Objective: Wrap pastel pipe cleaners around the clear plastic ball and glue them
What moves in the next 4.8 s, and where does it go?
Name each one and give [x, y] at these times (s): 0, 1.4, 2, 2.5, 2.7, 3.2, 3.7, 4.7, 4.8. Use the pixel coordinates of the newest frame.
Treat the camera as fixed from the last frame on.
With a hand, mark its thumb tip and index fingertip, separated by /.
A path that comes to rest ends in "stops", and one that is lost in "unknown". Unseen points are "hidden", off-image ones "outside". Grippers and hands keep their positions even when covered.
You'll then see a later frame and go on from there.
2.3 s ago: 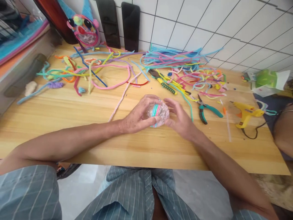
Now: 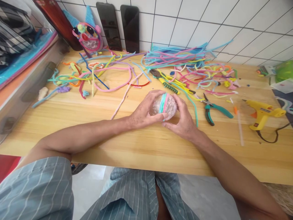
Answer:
clear plastic ball wrapped in pipe cleaners: [165, 106] [163, 103] [164, 104] [170, 101] [170, 102] [173, 103] [179, 104] [171, 104] [172, 103]
left hand: [167, 119]/[168, 94] [156, 85]/[169, 97] [169, 102]/[164, 92] [169, 116]/[165, 87] [170, 120]/[166, 89] [170, 122]/[169, 90] [169, 128]/[170, 91] [163, 105]/[165, 94] [162, 106]/[164, 93]
right hand: [160, 123]/[171, 94] [176, 110]/[174, 95] [170, 115]/[171, 95] [177, 111]/[174, 94] [176, 111]/[174, 94] [185, 103]/[173, 98] [194, 99]/[177, 94] unknown

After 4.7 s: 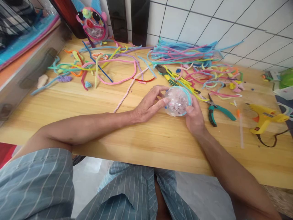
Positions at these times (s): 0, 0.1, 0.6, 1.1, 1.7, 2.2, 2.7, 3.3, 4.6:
clear plastic ball wrapped in pipe cleaners: [178, 101] [178, 101] [184, 103] [179, 101] [171, 102] [173, 104] [173, 108] [175, 104] [174, 111]
left hand: [169, 101]/[171, 91] [168, 102]/[171, 90] [168, 107]/[174, 92] [168, 106]/[171, 89] [170, 113]/[171, 87] [170, 117]/[174, 89] [172, 126]/[179, 93] [167, 114]/[172, 88] [124, 98]/[119, 99]

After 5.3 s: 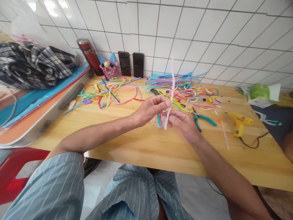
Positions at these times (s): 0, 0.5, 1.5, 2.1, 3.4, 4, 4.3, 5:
clear plastic ball wrapped in pipe cleaners: [160, 119] [163, 117] [165, 123] [166, 116] [163, 112] stops
pale pink pipe cleaner: [173, 93] [194, 104] [191, 110] [188, 112] [203, 107] [217, 117] [224, 121] [204, 121]
left hand: [177, 103]/[165, 109] [164, 120]/[160, 115] [163, 134]/[166, 111] [166, 126]/[169, 106] [174, 133]/[169, 128] [171, 138]/[162, 143] [169, 140]/[162, 146] [166, 147]/[162, 151]
right hand: [167, 117]/[162, 116] [182, 112]/[183, 117] [176, 115]/[176, 121] [177, 115]/[176, 120] [175, 120]/[179, 124] [188, 125]/[185, 130] [188, 126]/[184, 131] [187, 124]/[184, 129]

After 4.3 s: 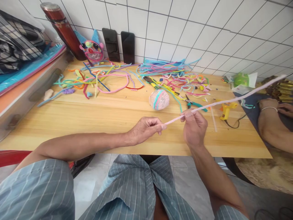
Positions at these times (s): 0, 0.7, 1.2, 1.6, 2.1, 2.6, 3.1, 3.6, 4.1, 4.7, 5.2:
pale pink pipe cleaner: [220, 103] [200, 105] [191, 114] [178, 123] [175, 129] [170, 132] [170, 136] [169, 140] [170, 139] [170, 136] [168, 126]
left hand: [168, 126]/[160, 133] [165, 133]/[160, 138] [160, 150]/[154, 157] [182, 116]/[168, 122] [184, 112]/[166, 118] [175, 112]/[164, 118] [173, 110]/[164, 119] [165, 109]/[160, 116] [177, 117]/[163, 125] [173, 111]/[162, 120] [166, 98]/[157, 109]
right hand: [186, 110]/[181, 117] [185, 108]/[181, 115] [193, 105]/[190, 112] [174, 121]/[176, 131] [172, 124]/[174, 135] [168, 128]/[173, 141] [167, 132]/[172, 144] [165, 134]/[176, 144] [167, 133]/[176, 144] [166, 132]/[173, 144] [170, 136]/[174, 149]

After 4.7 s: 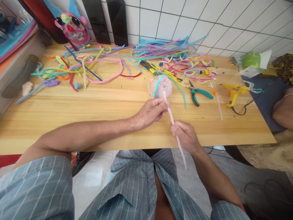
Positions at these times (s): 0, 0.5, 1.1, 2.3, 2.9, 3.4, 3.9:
pale pink pipe cleaner: [174, 128] [171, 117] [166, 112] [162, 104] [163, 105] [184, 71] hidden
left hand: [178, 99]/[164, 111] [170, 85]/[158, 99] [163, 73]/[152, 89] [155, 73]/[149, 85] [159, 69]/[150, 83] [153, 72]/[149, 82] [163, 97]/[157, 78]
right hand: [170, 124]/[177, 136] [175, 129]/[178, 142] [170, 130]/[173, 142] [175, 140]/[187, 150] [177, 143]/[188, 151] [202, 99]/[203, 114] unknown

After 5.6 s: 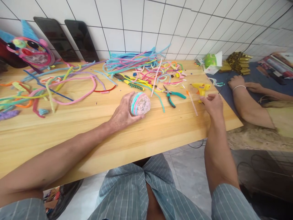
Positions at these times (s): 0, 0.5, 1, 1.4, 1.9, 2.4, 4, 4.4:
clear plastic ball wrapped in pipe cleaners: [140, 105] [140, 104] [139, 103] [143, 105] [146, 109] [139, 113] [145, 114] [146, 128]
yellow hot glue gun: [202, 89] [196, 80] [186, 64] [173, 79] [176, 78] [171, 80] [164, 86] [153, 92]
left hand: [143, 118]/[134, 92] [142, 116]/[135, 93] [141, 115]/[133, 92] [145, 117]/[139, 93] [148, 123]/[146, 97] [134, 129]/[130, 102] [145, 129]/[145, 102] [149, 146]/[147, 114]

